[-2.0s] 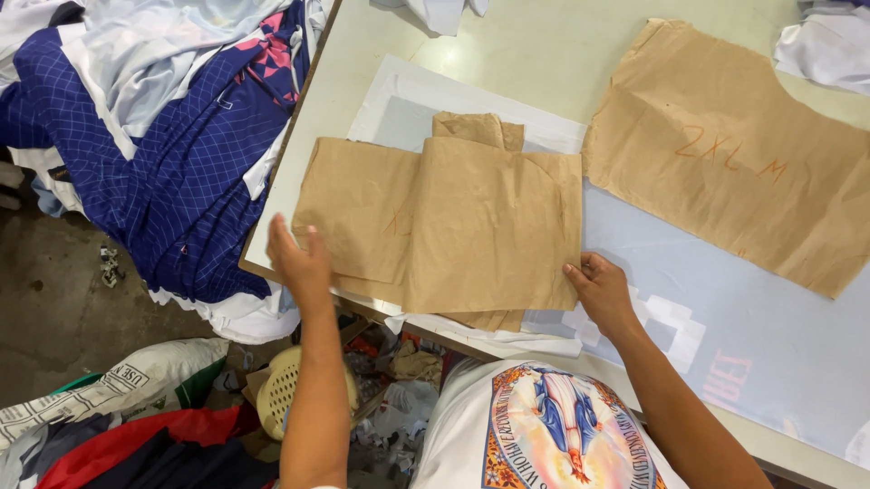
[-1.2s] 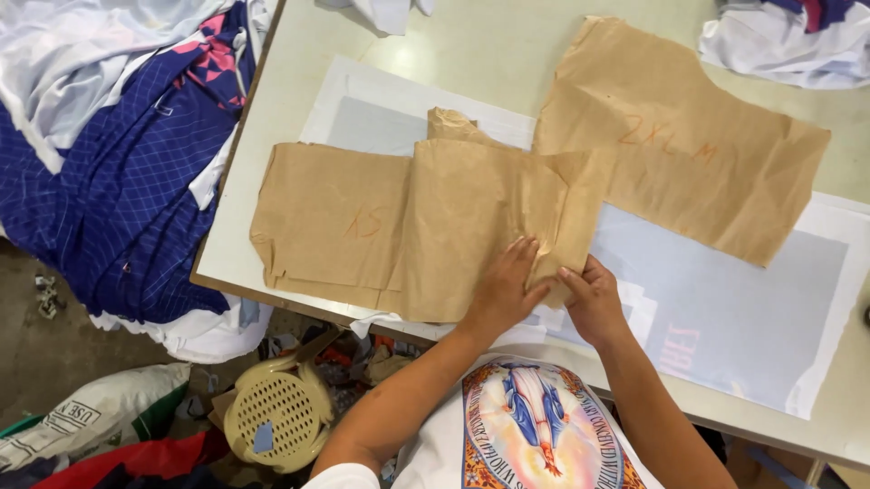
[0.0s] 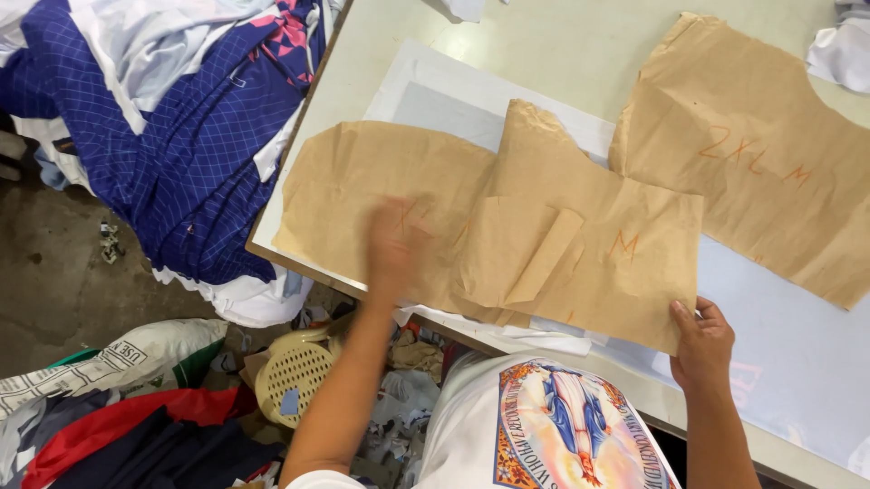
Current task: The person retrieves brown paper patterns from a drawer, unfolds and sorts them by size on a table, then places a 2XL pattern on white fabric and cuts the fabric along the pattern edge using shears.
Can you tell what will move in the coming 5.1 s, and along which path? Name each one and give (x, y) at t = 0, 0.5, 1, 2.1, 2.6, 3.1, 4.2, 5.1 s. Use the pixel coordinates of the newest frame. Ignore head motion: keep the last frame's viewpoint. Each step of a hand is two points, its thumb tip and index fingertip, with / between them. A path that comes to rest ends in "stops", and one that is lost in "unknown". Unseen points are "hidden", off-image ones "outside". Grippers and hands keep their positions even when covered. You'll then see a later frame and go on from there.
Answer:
brown paper 2XL sleeve pattern: hidden hidden hidden hidden (569, 230) (594, 235) (575, 240) (641, 268)
brown paper 3XL body pattern: (591, 238) (583, 242) (622, 243) (501, 203) (373, 198) (209, 181) (408, 157) (368, 179)
small brown paper sleeve pattern: (525, 253) (529, 235) (380, 213) (386, 221) (386, 221) (386, 221) hidden hidden
left hand: (421, 228)/(408, 207) (493, 254)/(497, 232) (345, 209)/(355, 226) (435, 223)/(407, 211) (293, 209)/(275, 201) (183, 245)/(161, 201) (344, 218)/(355, 208) (414, 221)/(397, 198)
right hand: (675, 303)/(680, 299) (673, 307)/(673, 303) (722, 319)/(720, 319) (632, 277)/(627, 255) (566, 261)/(604, 232) (603, 269)/(608, 246) (610, 281)/(632, 258) (717, 309)/(718, 297)

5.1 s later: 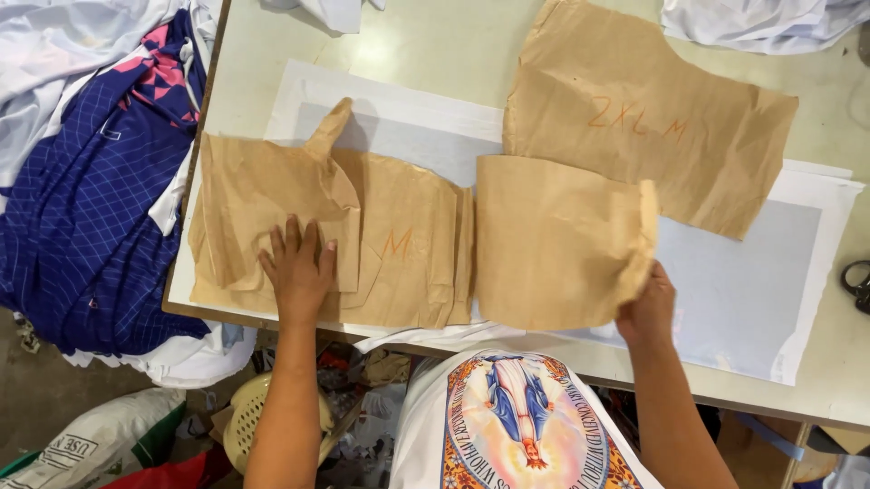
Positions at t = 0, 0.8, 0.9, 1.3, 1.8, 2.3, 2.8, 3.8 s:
brown paper 2XL sleeve pattern: (564, 242) (419, 240) (409, 245) (411, 247) (409, 248) (402, 251) (459, 260) (658, 116)
brown paper 3XL body pattern: (279, 211) (254, 210) stops
left hand: (332, 245)/(311, 225) (313, 259)/(324, 254) (294, 265)/(304, 260) (278, 271)/(291, 269) (287, 272)/(292, 270) (272, 279)/(277, 271) (376, 321)/(394, 304) (376, 285)/(367, 244)
right hand: (634, 265)/(633, 254) (502, 271)/(492, 246) (514, 261)/(507, 241) (527, 250)/(529, 232) (526, 246)/(537, 230) (527, 247)/(535, 231) (461, 309)/(477, 240) (778, 152)/(782, 152)

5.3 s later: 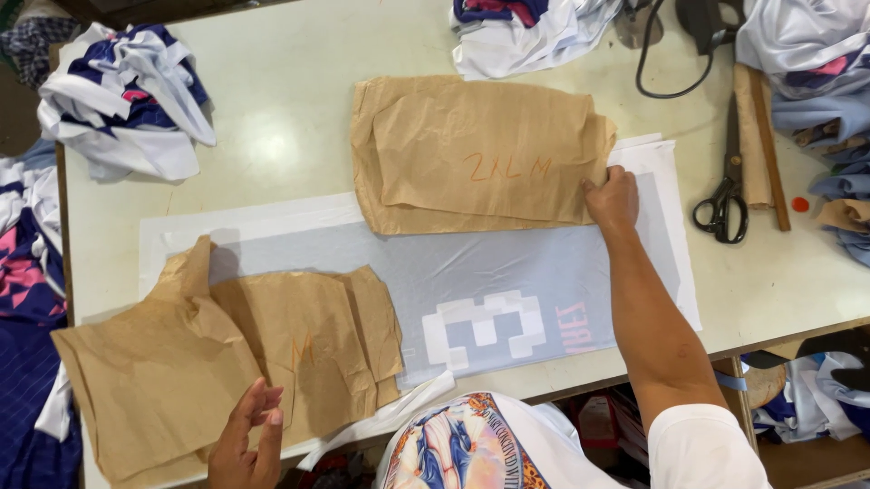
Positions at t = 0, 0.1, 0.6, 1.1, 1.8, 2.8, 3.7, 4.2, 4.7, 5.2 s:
brown paper 2XL body pattern: (455, 220) (455, 220) (471, 232) (462, 232) (470, 231) stops
brown paper 2XL sleeve pattern: (487, 149) (491, 149) (527, 140) (520, 146) (524, 158) stops
bundle of brown paper patterns: (252, 360) (252, 360) (253, 361) (219, 360) (181, 370) (339, 330) (293, 330) (368, 276) (319, 336) (337, 343)
left hand: (275, 412)/(263, 380) (292, 409)/(286, 382) (377, 385)/(361, 363) (314, 385)/(324, 393) (179, 451)/(139, 459) (361, 367)/(365, 355) (311, 384)/(295, 364) (350, 369)/(312, 346) (340, 377)/(323, 345) (351, 405)/(331, 355)
right hand: (586, 180)/(603, 184) (591, 180)/(605, 184) (622, 168)/(634, 175) (592, 220)/(616, 205) (475, 321)/(476, 298) (403, 375)/(374, 362) (352, 334)/(350, 307) (374, 323)/(379, 299) (347, 402)/(338, 375) (373, 413)/(366, 390)

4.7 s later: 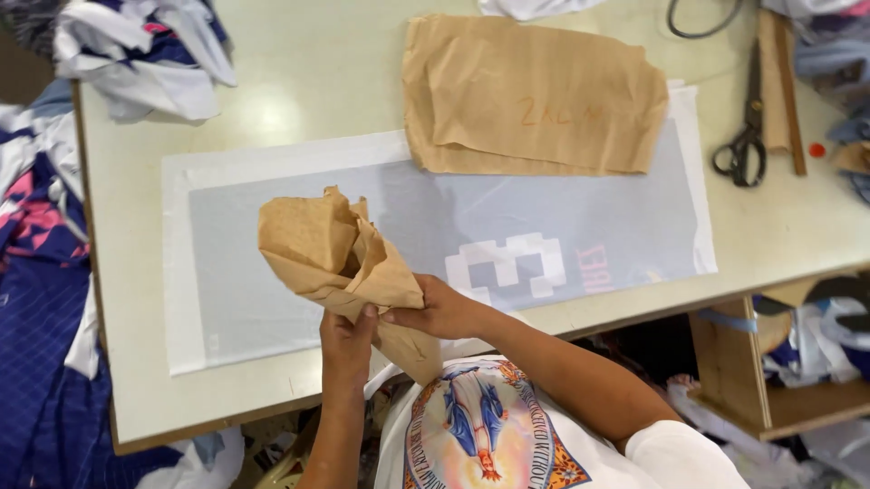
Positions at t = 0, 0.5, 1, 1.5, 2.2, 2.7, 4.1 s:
bundle of brown paper patterns: (347, 272) (368, 275) outside outside (223, 480) (301, 479) (291, 417)
wooden drawer with metal handle: hidden hidden hidden (281, 423) (298, 418) (305, 435) (299, 448)
left hand: (370, 308)/(351, 280) (388, 323)/(364, 282) outside outside outside outside/(272, 466) outside/(318, 477)
right hand: (382, 323)/(371, 300) (407, 335)/(398, 316) (424, 434)/(404, 418) (347, 451)/(332, 412) (310, 455)/(320, 423) outside/(341, 474) outside/(340, 464)

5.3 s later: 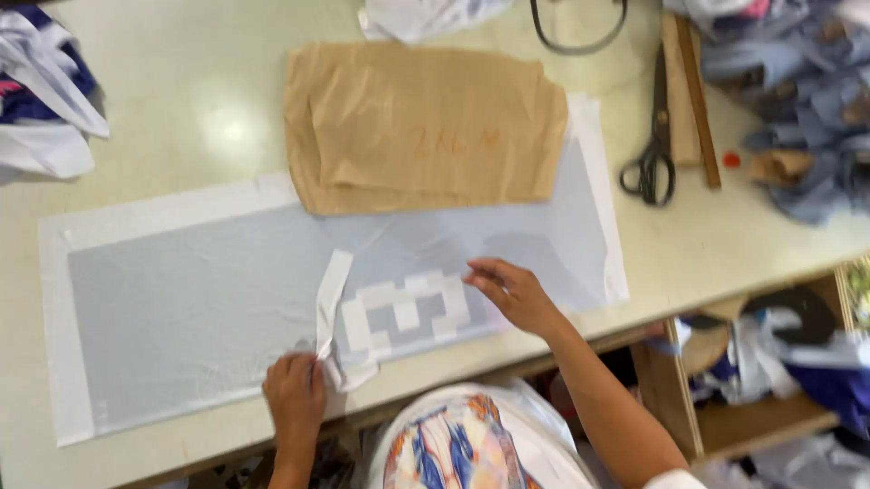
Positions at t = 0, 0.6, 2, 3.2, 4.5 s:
brown paper 2XL body pattern: (374, 201) (374, 201) (360, 198) (339, 253) (342, 261)
brown paper 2XL sleeve pattern: (435, 125) (441, 129) (646, 149) (466, 73) (373, 34)
white fabric strip: (329, 323) (212, 100) (248, 66) stops
left hand: (316, 364)/(315, 361) (197, 116)/(204, 94) (250, 261)/(248, 258) (246, 327)/(244, 325) (256, 330)/(255, 327)
right hand: (476, 279)/(468, 267) (562, 151)/(576, 143) (765, 201)/(777, 199) (365, 114)/(365, 108) (439, 33)/(446, 36)

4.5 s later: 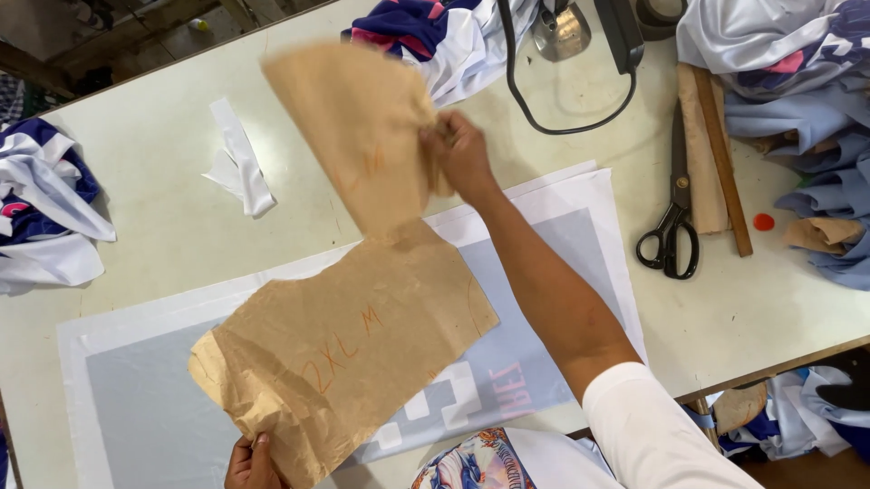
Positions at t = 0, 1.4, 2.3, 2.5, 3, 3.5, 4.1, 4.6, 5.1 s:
brown paper 2XL body pattern: (347, 350) (344, 355) (439, 352) (435, 355) (463, 343) (477, 345) (470, 346) (473, 339) (473, 340)
brown paper 2XL sleeve pattern: (360, 133) (443, 136) (443, 136) (443, 136) (443, 136) (443, 136) hidden hidden hidden
left hand: (264, 435)/(264, 430) (264, 451)/(263, 447) (322, 394)/(325, 400) (317, 396)/(322, 403) (313, 376)/(314, 369) (351, 395)/(347, 399) (344, 402)/(337, 400) stops
right hand: (428, 131)/(436, 133) (472, 294)/(477, 295) (592, 376)/(610, 360) (594, 384)/(616, 368) (638, 321)/(660, 296) (624, 359)/(647, 337) stops

